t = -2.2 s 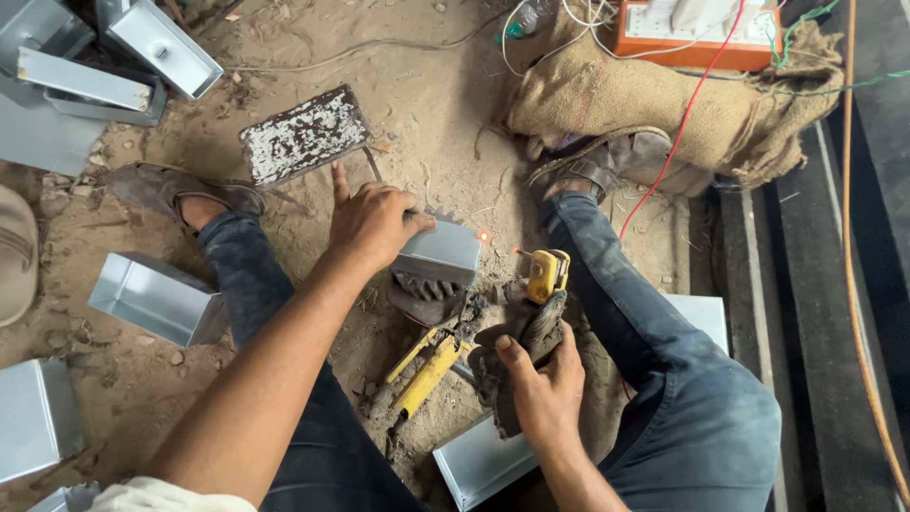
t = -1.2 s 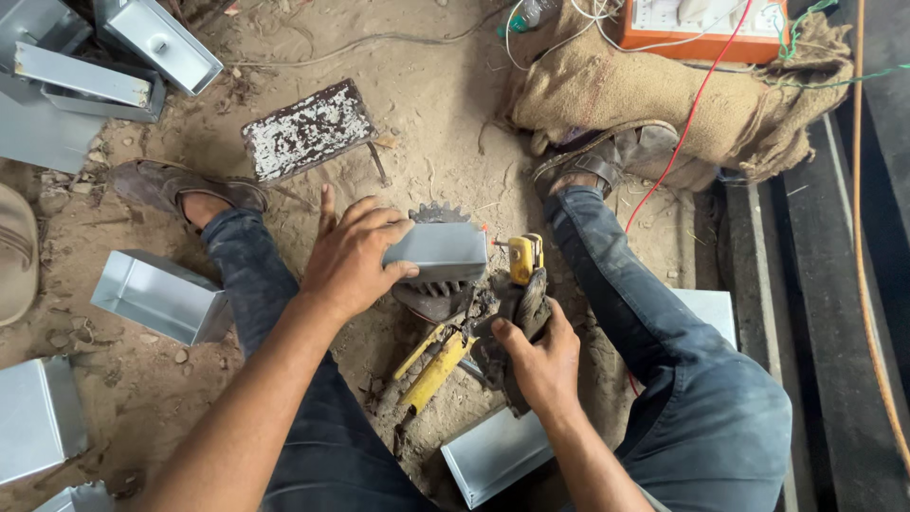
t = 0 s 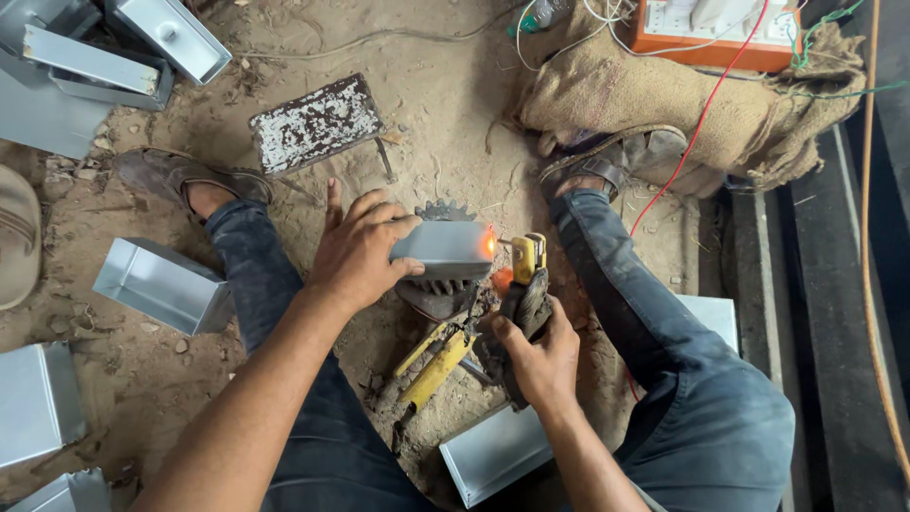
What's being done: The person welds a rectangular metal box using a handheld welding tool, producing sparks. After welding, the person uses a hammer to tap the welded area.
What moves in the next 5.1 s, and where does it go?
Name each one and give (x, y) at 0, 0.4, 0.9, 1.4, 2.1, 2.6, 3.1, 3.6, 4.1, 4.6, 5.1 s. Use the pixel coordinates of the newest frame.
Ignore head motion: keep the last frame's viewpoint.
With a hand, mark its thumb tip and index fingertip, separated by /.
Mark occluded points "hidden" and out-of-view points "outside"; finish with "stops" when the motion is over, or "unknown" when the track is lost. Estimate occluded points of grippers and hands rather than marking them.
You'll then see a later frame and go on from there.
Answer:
yellow electrode holder with glove-wrapped handle: (526, 299) (526, 299) (524, 299) (538, 299) (523, 297) (519, 299) (538, 299) (523, 316) (519, 314) (519, 313) (547, 323)
right hand: (498, 318)/(518, 301) (496, 320)/(517, 301) (495, 321)/(515, 302) (519, 323)/(528, 309) (496, 318)/(510, 301) (495, 320)/(510, 298) (518, 320)/(529, 306) (499, 339)/(513, 326) (497, 338)/(510, 323) (498, 342)/(509, 317) (534, 337)/(527, 312)

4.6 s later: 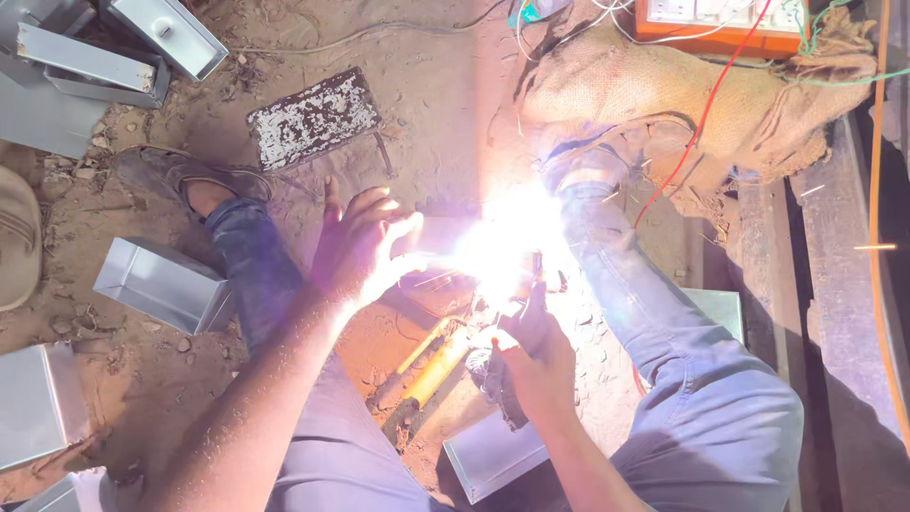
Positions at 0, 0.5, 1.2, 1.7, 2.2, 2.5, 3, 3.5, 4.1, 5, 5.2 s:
rectangular sheet metal box: (442, 245) (442, 243) (421, 249) (422, 239) (426, 244) (423, 243) (477, 231) stops
yellow electrode holder with glove-wrapped handle: (523, 311) (552, 322) (542, 319) (551, 312) (555, 308) (585, 311) outside outside (652, 425) (730, 471) hidden
left hand: (418, 270)/(415, 219) (419, 270)/(415, 216) (415, 253)/(391, 227) (426, 239)/(417, 236) (451, 266)/(436, 259) (469, 263)/(461, 259) (493, 353)/(492, 342) (488, 389)/(492, 371) (470, 404)/(469, 387) (488, 422)/(491, 409) (485, 412)/(488, 390)
right hand: (502, 341)/(513, 316) (538, 336)/(532, 311) (525, 343)/(531, 323) (522, 333)/(536, 318) (525, 330)/(542, 314) (558, 340)/(570, 317) outside/(894, 414) outside (642, 455)/(658, 448) (703, 468)/(725, 452) (862, 460)/(870, 436)

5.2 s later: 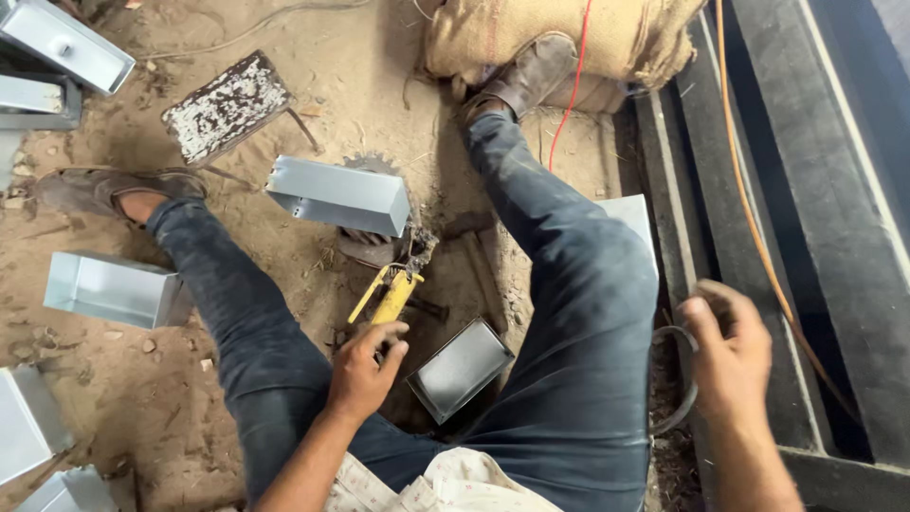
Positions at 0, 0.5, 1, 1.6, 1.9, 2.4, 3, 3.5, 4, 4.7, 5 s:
flat steel chisel: (427, 307) (427, 307) (426, 309) (422, 303) (449, 263) (429, 241) (404, 247) (383, 222) (386, 212) (379, 212) (392, 208)
left hand: (404, 344)/(403, 325) (343, 263)/(332, 261) (345, 218)/(339, 194) (343, 200)/(334, 198) (331, 199)/(333, 194) (331, 198)/(333, 194) (366, 131)/(365, 152) stops
right hand: (690, 306)/(700, 288) (454, 244)/(465, 241) (441, 313)/(436, 304) (433, 316)/(439, 305) (439, 265)/(482, 263) (439, 260)/(435, 269) (418, 268)/(418, 273) (383, 237)/(385, 244) (384, 226)/(381, 235) (378, 228)/(379, 241) (394, 220)/(392, 238)

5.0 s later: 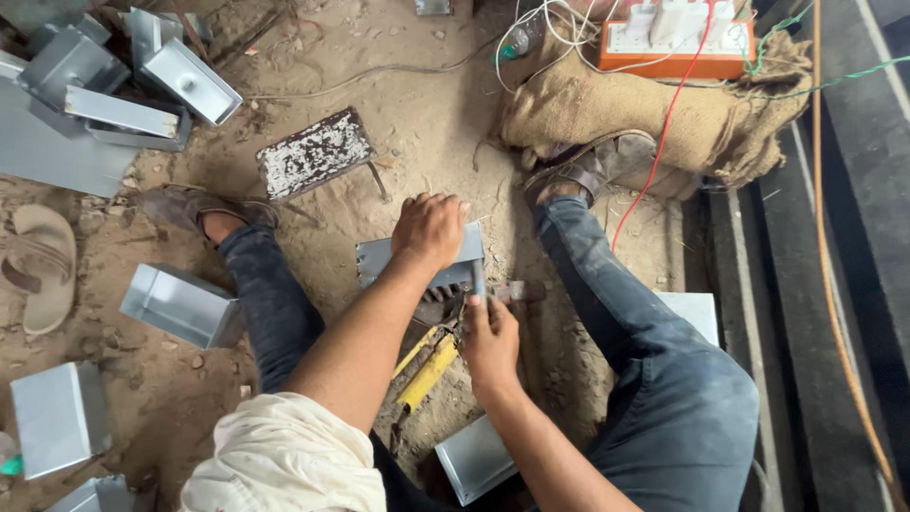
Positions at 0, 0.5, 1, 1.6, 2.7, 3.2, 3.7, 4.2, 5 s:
rectangular sheet metal box: (421, 259) (422, 256) (424, 257) (421, 262) (425, 259) (423, 257) (421, 274) (447, 266) (448, 268)
flat steel chisel: (479, 284) (476, 281) (498, 327) (530, 310) (541, 245) (505, 278) (554, 265) (569, 256) (577, 265)
left hand: (457, 206)/(451, 216) (457, 204)/(451, 213) (467, 212)/(452, 227) (437, 251)/(453, 227) (432, 250)/(453, 214) (429, 249)/(451, 213) (430, 238)/(431, 241) (412, 258)/(404, 267) (426, 219)/(427, 221)
right hand: (474, 292)/(466, 307) (472, 295)/(470, 296) (513, 352)/(502, 360) (537, 330)/(529, 341) (548, 292)/(555, 258) (532, 307)/(529, 276) (560, 285)/(555, 280) (573, 277)/(560, 273) (576, 286)/(572, 279)

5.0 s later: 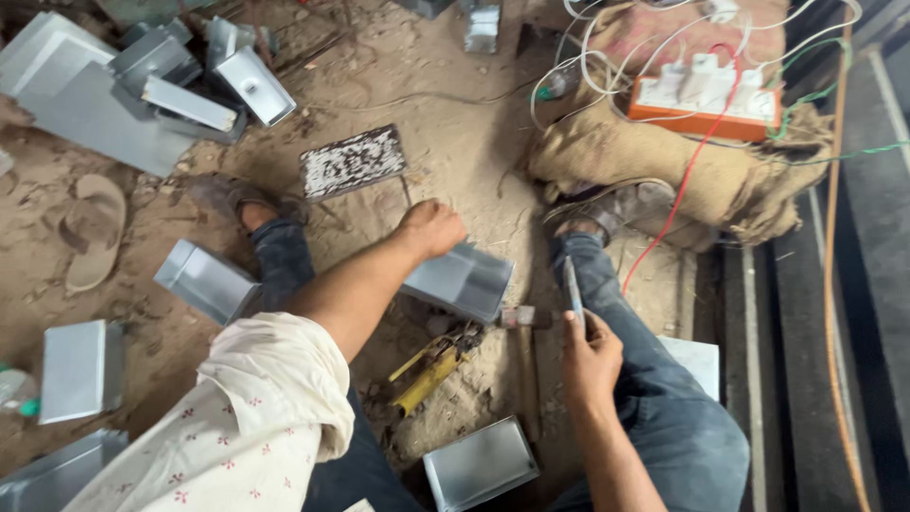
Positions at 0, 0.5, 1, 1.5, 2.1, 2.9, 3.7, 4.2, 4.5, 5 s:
rectangular sheet metal box: (455, 280) (458, 227) (462, 240) (443, 246) (445, 248) (432, 248) (419, 248) stops
flat steel chisel: (574, 293) (490, 298) (506, 297) (525, 288) (493, 359) (484, 366) (483, 362) (482, 361) (500, 334) (509, 308)
left hand: (442, 231)/(442, 233) (420, 217)/(424, 221) (420, 227)/(425, 226) (424, 261)/(407, 267) (470, 243)/(459, 248) (450, 243)/(431, 247) (465, 210)/(455, 219) (457, 213)/(446, 222) stops
right hand: (571, 312)/(569, 306) (503, 315)/(509, 309) (506, 310)/(510, 302) (535, 310)/(524, 314) (488, 375)/(507, 378) (477, 367)/(496, 361) (474, 380)/(481, 383) (473, 357)/(498, 368) (497, 348)/(496, 355) (510, 334)/(501, 329)

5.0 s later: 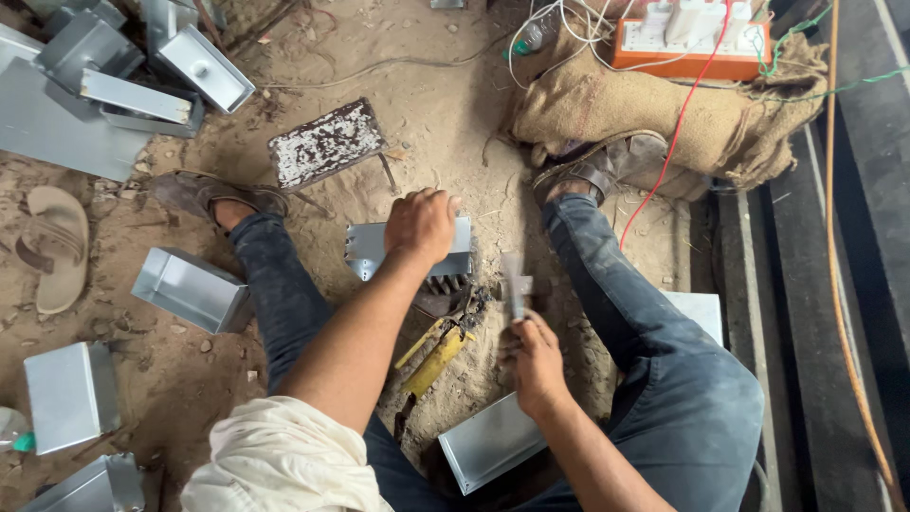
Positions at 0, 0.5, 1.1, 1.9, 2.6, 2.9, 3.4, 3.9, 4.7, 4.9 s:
flat steel chisel: (515, 296) (444, 301) (466, 282) (480, 353) (487, 360) (488, 358) (525, 275) (491, 267) (465, 318) (459, 296)
left hand: (451, 204)/(441, 218) (454, 203)/(446, 209) (453, 204)/(444, 212) (463, 207)/(456, 214) (452, 257)/(449, 218) (448, 250)/(452, 216) (451, 257)/(451, 215) (447, 254)/(444, 207) (429, 271)/(455, 221) (434, 250)/(453, 220)
right hand: (520, 323)/(509, 318) (447, 313)/(448, 308) (462, 289)/(457, 296) (492, 363)/(499, 370) (478, 383)/(493, 378) (485, 376)/(497, 380) (524, 308)/(522, 305) (503, 290)/(513, 281) (469, 336)/(462, 351) (469, 313)/(466, 326)

